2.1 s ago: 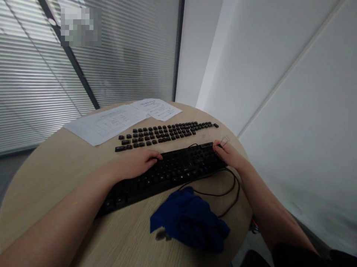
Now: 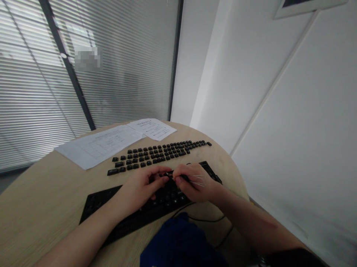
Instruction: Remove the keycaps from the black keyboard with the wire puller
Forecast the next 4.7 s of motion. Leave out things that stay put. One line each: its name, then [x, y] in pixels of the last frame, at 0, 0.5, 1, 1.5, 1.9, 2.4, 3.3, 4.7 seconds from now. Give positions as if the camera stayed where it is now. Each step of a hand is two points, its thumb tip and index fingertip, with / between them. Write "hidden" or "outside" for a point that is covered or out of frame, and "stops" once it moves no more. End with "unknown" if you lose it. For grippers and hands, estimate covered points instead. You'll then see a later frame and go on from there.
wire keycap puller: [185, 179] [184, 180] hidden hidden hidden hidden hidden [221, 163]
small black keycap: [169, 174] [167, 174] [165, 178] [169, 179] [171, 181] [196, 148] [193, 151] [191, 153]
left hand: [169, 178]/[172, 170] [167, 178]/[167, 171] [169, 182]/[163, 178] [171, 184]/[165, 181] [170, 185]/[167, 183] [155, 184]/[151, 190] [156, 189]/[153, 192] [154, 189]/[152, 190]
right hand: [177, 180]/[176, 185] [179, 180]/[177, 184] [181, 171]/[171, 170] [173, 183]/[171, 181] [170, 185]/[170, 182] [197, 151]/[197, 150] [194, 153]/[193, 152] [216, 163]/[215, 162]

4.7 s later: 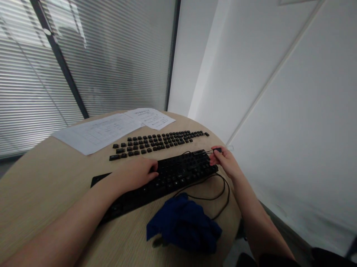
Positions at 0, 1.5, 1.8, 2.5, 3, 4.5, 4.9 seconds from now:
wire keycap puller: [218, 151] [219, 152] [214, 153] [190, 159] [185, 170] hidden hidden
small black keycap: hidden hidden hidden [173, 155] [167, 164] [201, 133] [196, 137]
left hand: [155, 174]/[153, 175] [154, 176]/[153, 175] [154, 176]/[153, 175] [175, 166]/[175, 155] [173, 168]/[173, 168] [159, 161]/[156, 163] [152, 164]/[148, 166]

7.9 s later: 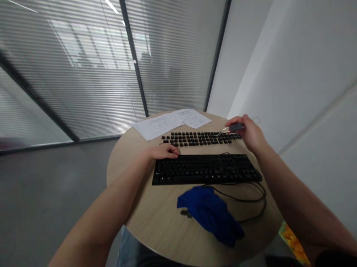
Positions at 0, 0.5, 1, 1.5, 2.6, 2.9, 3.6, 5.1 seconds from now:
wire keycap puller: [237, 128] [167, 163] [170, 165] [165, 171] [166, 167] [166, 170] [168, 169] [171, 170]
right hand: [244, 111]/[228, 126] [159, 170]/[164, 167] [164, 167]/[167, 170] [159, 179]/[161, 179] [161, 166]/[164, 171] [160, 176]/[162, 178] [161, 174]/[163, 177] [164, 174]/[167, 177]

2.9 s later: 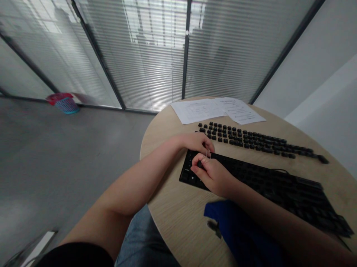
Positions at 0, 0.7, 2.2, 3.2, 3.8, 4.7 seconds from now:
left hand: [208, 157]/[213, 156] [208, 157]/[212, 156] [208, 158]/[213, 157] [186, 169]/[188, 170] stops

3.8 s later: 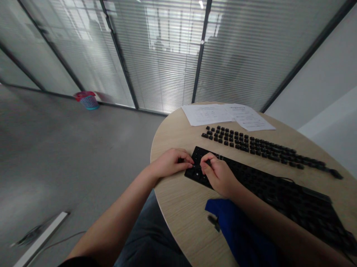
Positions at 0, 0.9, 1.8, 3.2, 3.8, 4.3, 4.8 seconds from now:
wire keycap puller: [208, 162] [208, 165] [209, 167] [224, 158] [231, 154] [224, 157] [209, 162]
wide black Shift keycap: [192, 167] [192, 167] [192, 167] [196, 163] [207, 122] [205, 130] [204, 130]
left hand: [192, 167]/[193, 167] [192, 168]/[193, 168] [192, 168]/[193, 168] [200, 169]/[199, 168] [203, 128]/[203, 126] [202, 132]/[203, 130] [202, 133]/[202, 132]
right hand: [202, 164]/[201, 168] [201, 167]/[201, 171] [203, 167]/[204, 175] [222, 156]/[218, 159] [229, 151]/[224, 154] [217, 160]/[215, 159] [202, 165]/[201, 164]

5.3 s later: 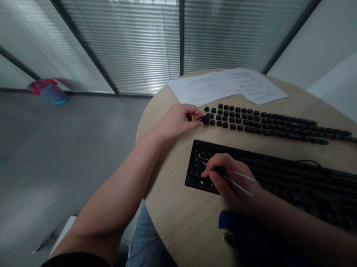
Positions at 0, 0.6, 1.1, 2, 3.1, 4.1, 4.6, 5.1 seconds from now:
wire keycap puller: [219, 171] [217, 174] [216, 175] [217, 175] [234, 160] [221, 175] [225, 171] [225, 173]
wide black Shift keycap: [205, 119] [202, 132] [202, 130] [202, 129] hidden hidden [204, 131] [203, 130]
left hand: [201, 125]/[200, 122] [197, 133]/[201, 132] [197, 132]/[201, 130] [196, 129]/[199, 126] [219, 141]/[209, 144] [219, 145]/[211, 145] [199, 106]/[200, 113] [201, 132]/[205, 131]
right hand: [210, 174]/[208, 174] [208, 176]/[206, 178] [208, 177]/[207, 180] [209, 177]/[207, 180] [228, 153]/[227, 160] [210, 181]/[213, 183] [214, 177]/[215, 180] [215, 177]/[215, 181]

